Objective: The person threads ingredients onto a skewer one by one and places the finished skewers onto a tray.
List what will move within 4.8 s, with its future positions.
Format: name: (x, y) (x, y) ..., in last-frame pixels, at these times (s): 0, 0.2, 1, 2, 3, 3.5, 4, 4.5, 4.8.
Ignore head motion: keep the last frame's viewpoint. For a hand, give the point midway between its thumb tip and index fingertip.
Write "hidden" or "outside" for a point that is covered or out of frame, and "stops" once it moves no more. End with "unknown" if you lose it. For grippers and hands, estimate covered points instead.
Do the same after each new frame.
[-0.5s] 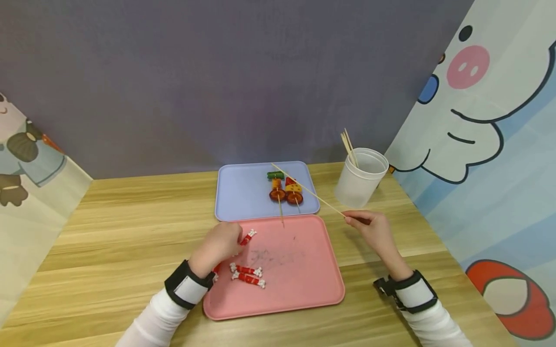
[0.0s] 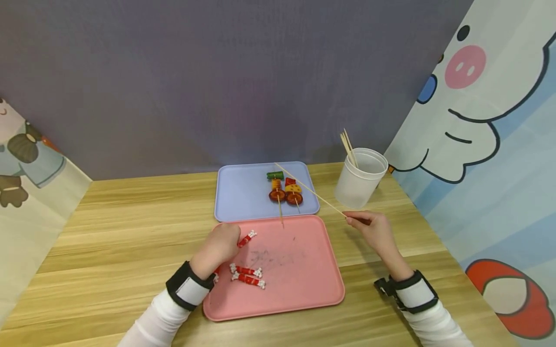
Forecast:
wooden skewer: (313, 191) (312, 192) (293, 194) (287, 195) (290, 198) (288, 200) stops
red toy rib with white ends: (246, 240) (246, 241) (241, 192) (239, 169) (243, 171) (243, 173) stops
left hand: (238, 248) (237, 247) (234, 202) (235, 174) (240, 178) stops
right hand: (350, 218) (350, 218) (337, 218) (336, 218) (333, 221) (331, 224) (329, 226) stops

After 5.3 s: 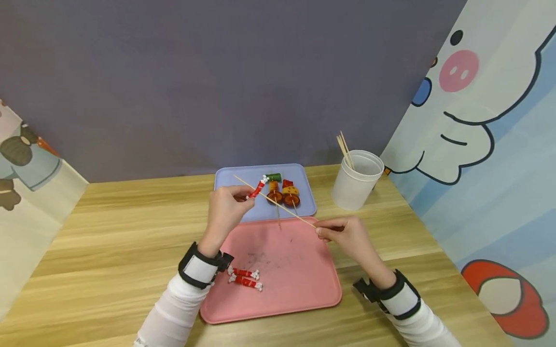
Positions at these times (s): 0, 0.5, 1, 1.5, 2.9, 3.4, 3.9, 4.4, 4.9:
wooden skewer: (277, 202) (278, 206) (276, 204) (276, 205) (304, 202) (311, 203) (311, 203) (302, 201) (289, 198)
red toy rib with white ends: (258, 189) (272, 202) (285, 208) (296, 219) (325, 217) (332, 218) (332, 218) (322, 215) (312, 212)
red toy rib with white ends: (214, 267) (214, 267) (214, 267) (214, 267) (214, 267) (217, 265) (218, 264) (235, 217) (232, 190)
left hand: (256, 196) (270, 208) (285, 218) (295, 227) (225, 253) (221, 259) (220, 258) (229, 223) (227, 199)
right hand: (319, 229) (317, 231) (314, 232) (312, 234) (342, 229) (349, 229) (349, 229) (340, 226) (330, 222)

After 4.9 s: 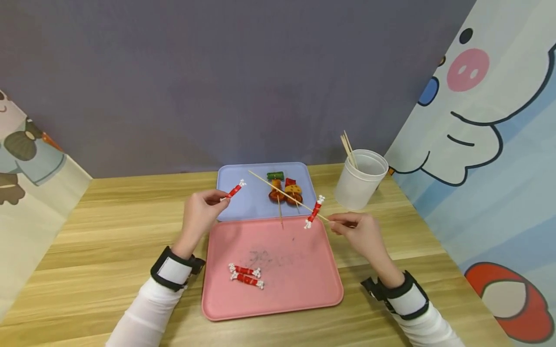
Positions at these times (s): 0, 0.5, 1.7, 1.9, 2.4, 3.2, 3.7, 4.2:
wooden skewer: (291, 198) (280, 198) stops
red toy rib with white ends: (234, 191) (230, 174) (234, 170) stops
left hand: (229, 198) (226, 182) (228, 176) stops

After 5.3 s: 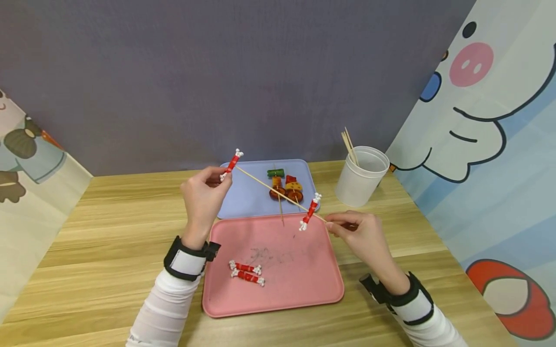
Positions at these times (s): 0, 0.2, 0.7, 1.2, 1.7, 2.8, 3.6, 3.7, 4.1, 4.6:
wooden skewer: (282, 195) (283, 195) (283, 196) (284, 197) (284, 198) (281, 199) (281, 200) (281, 200) (283, 199) (296, 200)
red toy rib with white ends: (232, 164) (232, 165) (234, 166) (238, 169) (240, 171) (261, 186) (285, 202) (285, 202) (287, 201) (299, 204)
left hand: (229, 172) (229, 172) (231, 173) (236, 176) (238, 179) (261, 192) (282, 210) (282, 210) (284, 211) (257, 244)
right hand: (329, 223) (329, 224) (329, 224) (329, 224) (328, 225) (322, 229) (319, 231) (319, 231) (321, 229) (335, 227)

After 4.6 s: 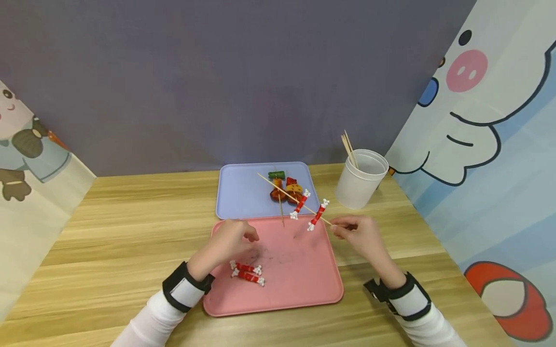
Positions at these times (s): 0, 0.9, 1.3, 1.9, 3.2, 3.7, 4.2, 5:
wooden skewer: (296, 200) (311, 199) (311, 198) (303, 194) (286, 196) stops
red toy rib with white ends: (318, 215) (331, 214) (332, 213) (325, 210) (314, 213) stops
red toy rib with white ends: (300, 204) (315, 203) (316, 203) (306, 198) (293, 202) stops
red toy rib with white ends: (246, 267) (247, 266) (247, 267) (244, 211) (239, 161) (239, 163) (241, 164) (245, 164)
left hand: (258, 244) (240, 267) (240, 267) (239, 218) (234, 167) (235, 168) (237, 169) (241, 172)
right hand: (335, 227) (348, 226) (349, 225) (343, 222) (333, 226) stops

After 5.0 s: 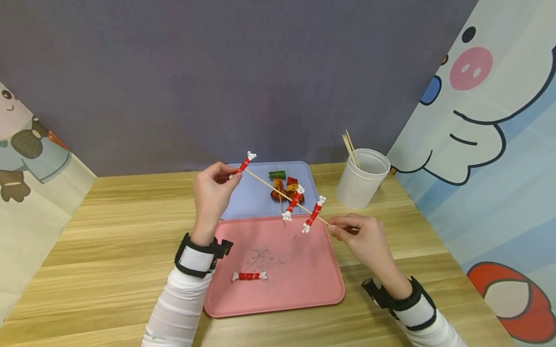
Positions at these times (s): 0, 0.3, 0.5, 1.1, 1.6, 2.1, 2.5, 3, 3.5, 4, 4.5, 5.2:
wooden skewer: (288, 198) (288, 198) (288, 198) (289, 200) (288, 200) (288, 198) (289, 198) (287, 195) (291, 193) (309, 194) (321, 194) (326, 192)
red toy rib with white ends: (314, 215) (314, 214) (313, 214) (313, 214) (313, 214) (312, 214) (312, 215) (309, 213) (315, 210) (330, 209) (339, 208) (343, 205)
red toy rib with white ends: (294, 203) (293, 203) (293, 203) (293, 203) (293, 204) (293, 202) (293, 202) (291, 200) (297, 198) (313, 198) (323, 197) (328, 195)
red toy rib with white ends: (244, 165) (245, 167) (246, 167) (247, 169) (248, 171) (270, 182) (271, 183) (281, 188) (284, 189) (303, 188) (314, 188) (320, 186)
left hand: (241, 172) (241, 173) (242, 174) (245, 175) (246, 178) (267, 192) (271, 194) (277, 196) (273, 203) (253, 238) (246, 269) (239, 277)

